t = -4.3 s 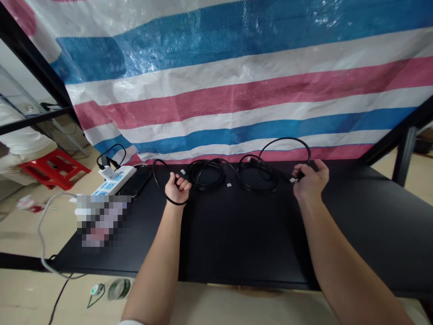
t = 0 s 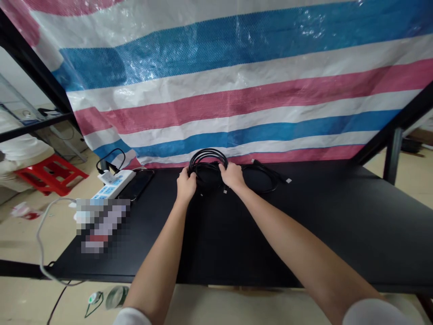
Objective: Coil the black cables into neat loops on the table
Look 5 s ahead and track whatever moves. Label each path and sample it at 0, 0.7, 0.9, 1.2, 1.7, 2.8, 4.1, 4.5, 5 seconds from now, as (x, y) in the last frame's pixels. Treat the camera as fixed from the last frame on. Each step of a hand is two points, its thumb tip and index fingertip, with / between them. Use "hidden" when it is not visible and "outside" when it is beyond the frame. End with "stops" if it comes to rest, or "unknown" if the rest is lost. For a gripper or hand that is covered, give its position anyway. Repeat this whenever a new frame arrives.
black cable: (208, 162) (204, 171) (204, 174) (203, 173) (205, 171) (206, 172) hidden hidden hidden
black cable: (262, 178) (262, 178) (262, 178) (262, 178) (254, 178) (261, 175) (243, 182) (239, 168) (241, 171)
left hand: (193, 173)/(195, 169) (193, 179)/(187, 170) (208, 188)/(200, 176) (210, 190)/(213, 185) (208, 190)/(214, 187) (214, 187)/(217, 183) (199, 168)/(198, 173) (177, 168)/(176, 171) (177, 171)/(176, 174)
right hand: (220, 164)/(223, 169) (217, 171)/(219, 165) (216, 172)/(218, 168) (216, 169)/(215, 165) (255, 167)/(251, 168) (276, 164)/(278, 170) (265, 179)/(268, 178) (289, 167)/(297, 172) (306, 158)/(305, 165)

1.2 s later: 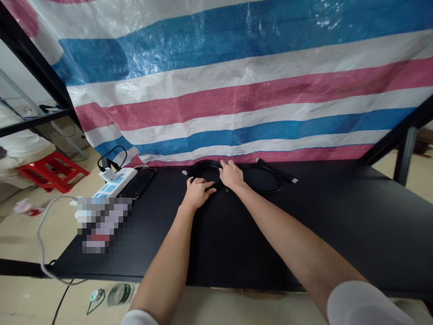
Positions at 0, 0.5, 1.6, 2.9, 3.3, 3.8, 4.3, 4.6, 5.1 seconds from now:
black cable: (264, 178) (260, 178) (267, 175) (250, 182) (246, 168) (248, 171) (241, 169) (244, 165) (253, 169)
left hand: (214, 189)/(216, 185) (211, 190)/(218, 187) (218, 187)/(221, 183) (204, 167)/(203, 172) (180, 167)/(180, 170) (181, 170)/(179, 173) (184, 168)/(182, 172) (186, 165)/(185, 170) (202, 164)/(204, 178)
right hand: (220, 169)/(218, 165) (261, 167)/(256, 167) (283, 164)/(285, 170) (271, 179)/(273, 178) (297, 167)/(304, 172) (316, 158)/(314, 165) (266, 177)/(269, 168) (266, 169)/(274, 171) (284, 158)/(276, 174)

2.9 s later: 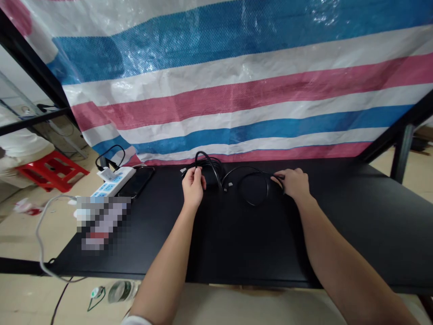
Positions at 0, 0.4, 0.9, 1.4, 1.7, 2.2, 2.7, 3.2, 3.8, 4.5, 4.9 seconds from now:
black cable: (247, 181) (243, 166) (244, 169) (238, 167) (240, 163) (249, 167) (246, 165) (240, 172) (202, 168) (204, 171) hidden
bundle of coiled black cables: (206, 175) (206, 175) (206, 175) (206, 175) (206, 175) (206, 175) (206, 175) (206, 175) (206, 175) (204, 177) (215, 177)
left hand: (201, 165)/(200, 171) (178, 165)/(177, 169) (178, 168)/(177, 171) (182, 166)/(180, 171) (184, 163)/(183, 169) (199, 162)/(201, 177) (202, 165)/(205, 178) (225, 175)/(223, 185) (185, 172)/(183, 169) (201, 180)/(196, 174) (209, 182)/(208, 175)
right hand: (269, 177)/(271, 177) (294, 165)/(302, 170) (313, 156)/(311, 163) (263, 175)/(267, 167) (263, 167)/(272, 169) (281, 156)/(273, 172) (252, 170)/(268, 177) (251, 166)/(255, 180) (215, 163)/(217, 171) (213, 169)/(212, 170) (227, 180)/(226, 173)

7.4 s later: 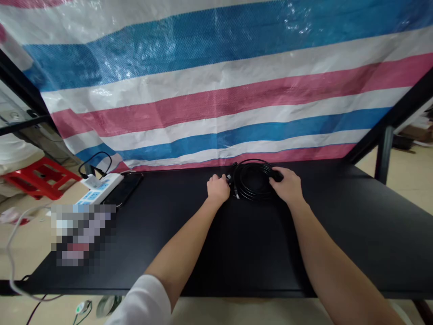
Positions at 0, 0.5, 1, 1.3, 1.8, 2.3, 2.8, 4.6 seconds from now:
black cable: hidden hidden hidden hidden hidden (254, 169) (247, 170) (220, 173)
left hand: (225, 181)/(224, 179) (214, 179)/(217, 172) (184, 185)/(185, 184) (185, 190)/(182, 191) (189, 188)/(184, 191) (190, 188)/(185, 191) (221, 193)/(215, 179) (154, 175)/(158, 182)
right hand: (270, 177)/(267, 171) (261, 176)/(262, 173) (262, 168)/(261, 170) (276, 171)/(273, 170) (280, 173)/(278, 173) (271, 169)/(272, 172) (268, 175)/(270, 174) (277, 176)/(274, 169)

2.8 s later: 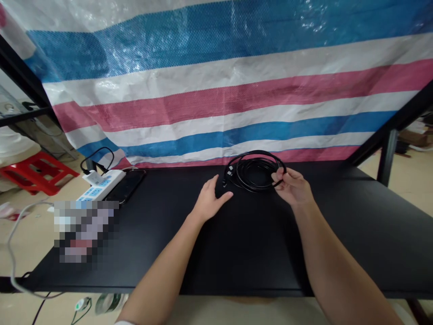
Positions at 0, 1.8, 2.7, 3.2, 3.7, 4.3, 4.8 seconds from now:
black cable: (254, 169) (227, 172) (217, 175) (231, 171) (235, 174) (232, 188) (223, 182)
left hand: (228, 192)/(221, 178) (159, 172)/(163, 179) (169, 171)/(173, 177) (180, 168)/(181, 182) (193, 173)/(192, 184) (210, 181)/(209, 189) (209, 180)/(205, 170)
right hand: (277, 175)/(278, 174) (285, 175)/(282, 168) (243, 184)/(258, 174) (259, 166)/(264, 178) (265, 161)/(259, 176) (259, 176)/(249, 183) (238, 170)/(239, 187)

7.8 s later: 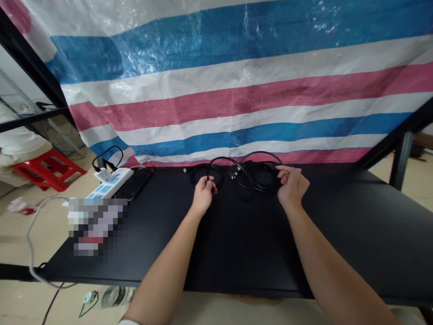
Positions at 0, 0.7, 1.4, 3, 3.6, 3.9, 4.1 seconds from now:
black cable: (249, 170) (222, 169) (238, 168) (253, 157) (229, 167) (231, 165) (232, 168)
left hand: (213, 180)/(213, 180) (166, 174)/(166, 179) (157, 177)/(159, 180) (171, 170)/(174, 177) (200, 168)/(200, 182) (184, 169)/(188, 179) (173, 172)/(176, 179)
right hand: (294, 165)/(273, 172) (283, 177)/(289, 169) (329, 168)/(321, 171) (268, 166)/(278, 170) (219, 203)/(235, 191) (236, 179)/(246, 187) (241, 175)/(251, 183)

